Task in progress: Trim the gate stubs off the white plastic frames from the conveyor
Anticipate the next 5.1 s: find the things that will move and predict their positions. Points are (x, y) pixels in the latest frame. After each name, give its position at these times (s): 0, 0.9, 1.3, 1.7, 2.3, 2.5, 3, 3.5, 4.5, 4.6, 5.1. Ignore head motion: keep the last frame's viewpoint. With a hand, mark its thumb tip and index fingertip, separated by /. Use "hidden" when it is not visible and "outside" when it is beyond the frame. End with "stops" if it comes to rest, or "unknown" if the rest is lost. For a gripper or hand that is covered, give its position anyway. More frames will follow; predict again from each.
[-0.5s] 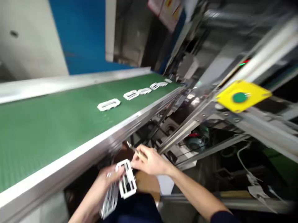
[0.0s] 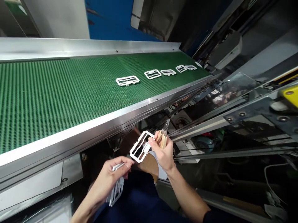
side cutters with tan handles: (163, 134) (158, 147) (157, 152) (155, 151) (154, 151) (154, 151) (153, 152) (152, 145) (125, 162) (125, 163) (122, 170)
stack of white plastic frames: (116, 186) (122, 193) (122, 194) (121, 195) (121, 194) (120, 195) (119, 194) (111, 188) (96, 180) (97, 181) (96, 187)
white plastic frame: (142, 146) (137, 152) (136, 152) (135, 152) (135, 153) (134, 153) (133, 153) (131, 158) (121, 181) (120, 182) (120, 187)
left hand: (132, 161)/(133, 165) (134, 167)/(132, 174) (131, 167)/(130, 174) (130, 167)/(129, 174) (130, 166)/(129, 174) (130, 167)/(129, 175) (128, 167)/(128, 174) (119, 159)/(120, 167) (114, 171)/(110, 180) (113, 173)/(108, 182) (111, 181)/(108, 189)
right hand: (150, 139)/(154, 140) (146, 148)/(150, 148) (144, 151)/(148, 151) (143, 151)/(147, 151) (143, 151)/(146, 150) (143, 151)/(146, 150) (141, 151)/(145, 151) (139, 152)/(143, 151) (123, 170)/(125, 168) (122, 172)/(124, 170) (121, 177)/(120, 175)

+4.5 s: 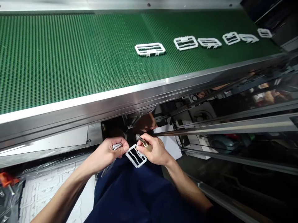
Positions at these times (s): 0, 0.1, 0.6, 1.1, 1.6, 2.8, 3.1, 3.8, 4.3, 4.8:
side cutters with tan handles: (142, 141) (141, 142) (137, 147) (138, 149) (147, 152) (147, 156) (150, 152) (147, 140) (149, 139) (150, 132)
stack of white plastic frames: (115, 149) (115, 150) (114, 155) (112, 167) (114, 160) (123, 159) (123, 156) (116, 164) (115, 160) (117, 160)
white plastic frame: (136, 156) (135, 157) (135, 161) (130, 166) (130, 166) (135, 167) (133, 166) (135, 155) (119, 155) (121, 156)
left hand: (130, 146)/(126, 152) (129, 147)/(124, 153) (127, 153)/(124, 159) (124, 156)/(124, 163) (127, 154)/(128, 159) (134, 153)/(132, 159) (134, 150)/(131, 156) (127, 146)/(134, 139) (114, 141)/(128, 140) (120, 142)/(131, 142)
right hand: (139, 147)/(141, 146) (138, 148)/(139, 147) (136, 152)/(136, 150) (129, 158)/(133, 156) (149, 157)/(147, 150) (159, 153)/(154, 151) (158, 152)/(161, 151) (138, 151)/(143, 149) (142, 146)/(143, 144) (144, 136)/(144, 131)

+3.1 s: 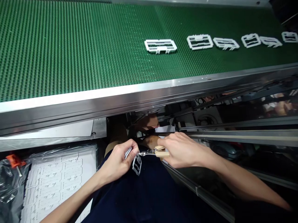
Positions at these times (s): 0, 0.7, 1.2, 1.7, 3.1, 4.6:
side cutters with tan handles: (154, 152) (152, 140) (154, 139) (156, 131) (150, 140) (151, 139)
stack of white plastic frames: (127, 153) (120, 160) (120, 156) (122, 157) (124, 157) (124, 153)
white plastic frame: (137, 164) (139, 153) (124, 152) (126, 153) (128, 153) (127, 147)
left hand: (139, 149)/(135, 154) (132, 143)/(138, 137) (120, 137)/(133, 138) (126, 139)/(136, 140) (127, 140)/(137, 140) (122, 132)/(130, 131)
right hand: (163, 153)/(166, 152) (142, 149)/(148, 148) (147, 146)/(148, 144) (149, 136)/(150, 130) (153, 145)/(155, 145) (144, 146)/(146, 146)

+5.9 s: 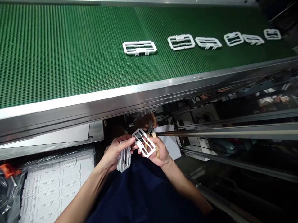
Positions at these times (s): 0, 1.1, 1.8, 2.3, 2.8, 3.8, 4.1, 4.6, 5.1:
side cutters with tan handles: (152, 133) (137, 143) (142, 14) outside (166, 137) (139, 150) (140, 153) (146, 160) (147, 159)
stack of white plastic frames: (124, 157) (123, 155) hidden hidden (127, 155) (112, 160) (110, 165) (115, 164) (116, 165)
white plastic frame: (143, 142) (127, 150) hidden hidden hidden hidden hidden hidden hidden
white plastic frame: (139, 48) (139, 48) (136, 37) (117, 13) (143, 143) (130, 172) (130, 176) (132, 179) (132, 180)
left hand: (134, 139)/(135, 141) (123, 133)/(129, 134) unknown
right hand: (148, 138)/(140, 140) (130, 152)/(133, 148) (148, 50)/(151, 40) (159, 54)/(155, 16) (161, 149)/(159, 139) (132, 165)/(135, 161) (134, 167)/(133, 160) (154, 161)/(150, 155) (158, 159)/(154, 153)

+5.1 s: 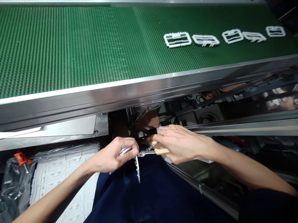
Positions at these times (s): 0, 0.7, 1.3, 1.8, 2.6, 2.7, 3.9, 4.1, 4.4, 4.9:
side cutters with tan handles: (152, 150) (151, 151) (145, 147) (149, 139) (147, 143) (147, 143) (148, 134) (146, 136) stops
stack of white plastic frames: (123, 153) (122, 155) (121, 160) (120, 161) (121, 162) (122, 162) (121, 151) stops
white plastic frame: (137, 168) (138, 169) (135, 165) (134, 159) (126, 158) (126, 159) (126, 145) stops
left hand: (139, 152)/(135, 159) (140, 153)/(137, 159) (135, 145)/(137, 148) (125, 149)/(138, 143) (123, 144)/(135, 146) (123, 144)/(135, 146) (121, 129)/(131, 128) stops
right hand: (163, 150)/(158, 145) (166, 148)/(164, 148) (137, 161)/(141, 154) (137, 152)/(143, 150) (151, 145)/(152, 140) (152, 145)/(153, 141) (141, 142)/(145, 143) (139, 146)/(140, 146) (137, 148)/(140, 147) (135, 150)/(140, 149)

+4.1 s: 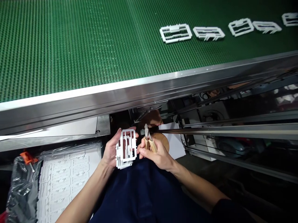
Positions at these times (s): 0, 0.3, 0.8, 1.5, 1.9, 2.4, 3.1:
side cutters with tan handles: (149, 139) (148, 138) (148, 140) (152, 137) (152, 138) (152, 138) (159, 133)
white plastic frame: (129, 145) (128, 145) (130, 147) (132, 144) (132, 145) (132, 145) (138, 139)
left hand: (122, 130)/(133, 129) (122, 129)/(133, 128) (121, 132)/(134, 130) (126, 133)/(130, 132) (127, 134)/(132, 135) (123, 131)/(131, 134) (123, 131)/(129, 133)
right hand: (141, 150)/(142, 149) (140, 152)/(142, 150) (137, 154)/(142, 152) (140, 149)/(144, 147) (141, 150)/(144, 148) (140, 151)/(143, 147) (146, 145)/(148, 143)

